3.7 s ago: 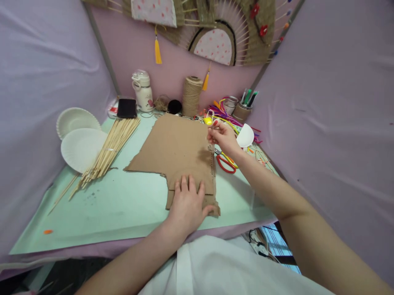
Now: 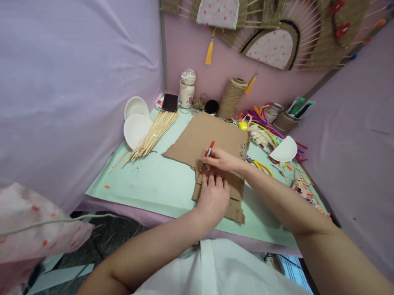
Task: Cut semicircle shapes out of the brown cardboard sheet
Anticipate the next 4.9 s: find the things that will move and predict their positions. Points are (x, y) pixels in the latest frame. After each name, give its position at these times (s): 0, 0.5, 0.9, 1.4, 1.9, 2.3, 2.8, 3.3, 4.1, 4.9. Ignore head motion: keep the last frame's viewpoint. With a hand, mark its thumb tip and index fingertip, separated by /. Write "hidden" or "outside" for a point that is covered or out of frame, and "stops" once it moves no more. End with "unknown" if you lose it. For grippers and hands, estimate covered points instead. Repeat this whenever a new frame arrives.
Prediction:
red pen: (207, 157) (201, 157) (199, 158) (204, 155) (216, 153) (229, 154) (246, 165) (258, 184) (261, 210) (226, 155)
right hand: (202, 159)/(205, 162) (197, 161)/(201, 164) (195, 163)/(199, 164) (199, 160)/(202, 162) (210, 156)/(212, 159) (222, 156)/(225, 163) (237, 166)/(238, 168) (249, 181)/(249, 184) (253, 202)/(252, 206) (221, 157)/(223, 164)

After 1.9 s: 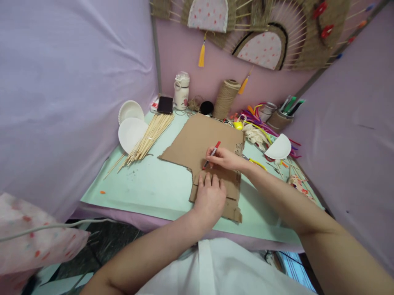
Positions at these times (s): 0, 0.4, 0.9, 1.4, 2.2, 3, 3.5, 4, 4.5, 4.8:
red pen: (212, 154) (225, 155) (241, 164) (254, 182) (258, 208) (221, 156) (205, 159) (215, 156) (234, 162) (242, 173)
right hand: (205, 157)/(208, 160) (217, 157)/(221, 163) (233, 166)/(233, 168) (244, 181)/(245, 183) (249, 200)/(248, 205) (216, 157)/(218, 164) (202, 162)/(204, 165) (211, 159)/(212, 162) (227, 164)/(227, 166) (235, 172)/(235, 175)

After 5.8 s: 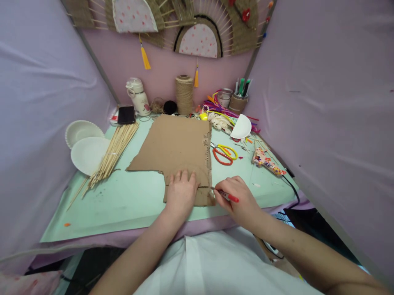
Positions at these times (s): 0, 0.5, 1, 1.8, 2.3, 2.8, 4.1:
red pen: (225, 194) (209, 194) (209, 193) (221, 168) (220, 173) (221, 177) (215, 191)
left hand: (196, 182)/(193, 173) (196, 182)/(193, 173) (196, 173)/(193, 176) (203, 177)/(195, 177) stops
right hand: (215, 189)/(216, 195) (204, 190)/(198, 186) (204, 189)/(199, 186) (215, 166)/(209, 167) (212, 170)/(208, 173) (214, 175)/(209, 174) (208, 189)/(203, 181)

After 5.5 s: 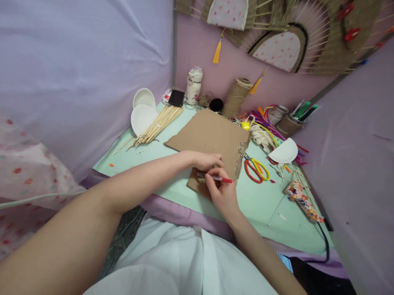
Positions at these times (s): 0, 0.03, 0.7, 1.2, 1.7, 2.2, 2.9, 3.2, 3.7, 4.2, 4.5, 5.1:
red pen: (218, 179) (217, 179) (210, 180) (209, 180) (213, 181) (231, 191) (258, 204) (242, 196) (244, 198) (259, 204) (248, 199) (252, 200)
right hand: (208, 175)/(208, 177) (207, 175)/(207, 177) (202, 176)/(202, 178) (202, 176)/(201, 178) (205, 178)/(205, 180) (222, 187)/(222, 190) (247, 197)/(246, 202) (233, 192)/(233, 194) (235, 192)/(234, 197) (249, 197)/(249, 203) (239, 194)/(238, 197) (242, 194)/(242, 199)

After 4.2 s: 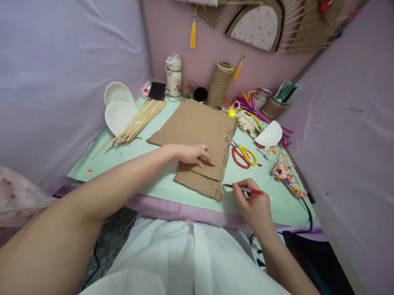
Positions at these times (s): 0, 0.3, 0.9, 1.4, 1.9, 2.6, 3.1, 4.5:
large brown cardboard sheet: (196, 134) (196, 134) (196, 134) (196, 134) (196, 134) (196, 134) (196, 134) (188, 138)
red pen: (244, 189) (233, 187) (237, 187) (253, 188) (261, 186) (233, 178) (258, 164) (258, 126)
cardboard semicircle template: (201, 166) (201, 166) (201, 166) (202, 166) (191, 129) (202, 147) (236, 146) (243, 138)
left hand: (203, 166)/(214, 165) (203, 166)/(213, 165) (203, 166)/(213, 165) (205, 167)/(213, 161) (195, 140)/(192, 119) (209, 152)/(194, 132) (212, 163)/(197, 138) (189, 166)/(183, 152)
right hand: (234, 185)/(235, 190) (224, 182)/(224, 186) (227, 183)/(228, 188) (243, 181)/(242, 186) (253, 180)/(250, 178) (212, 184)/(224, 175) (249, 158)/(253, 157) (252, 135)/(253, 123)

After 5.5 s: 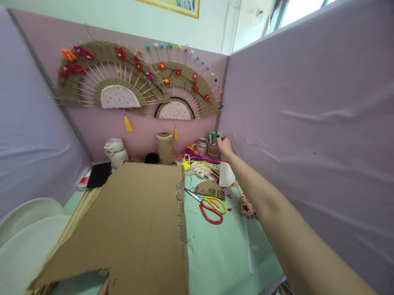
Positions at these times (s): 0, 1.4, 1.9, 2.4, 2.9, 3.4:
large brown cardboard sheet: hidden hidden (143, 224) (138, 230) (133, 198) (138, 186)
scissors with red and yellow handles: (208, 204) (208, 204) (208, 202) (217, 209) (237, 254) (216, 240)

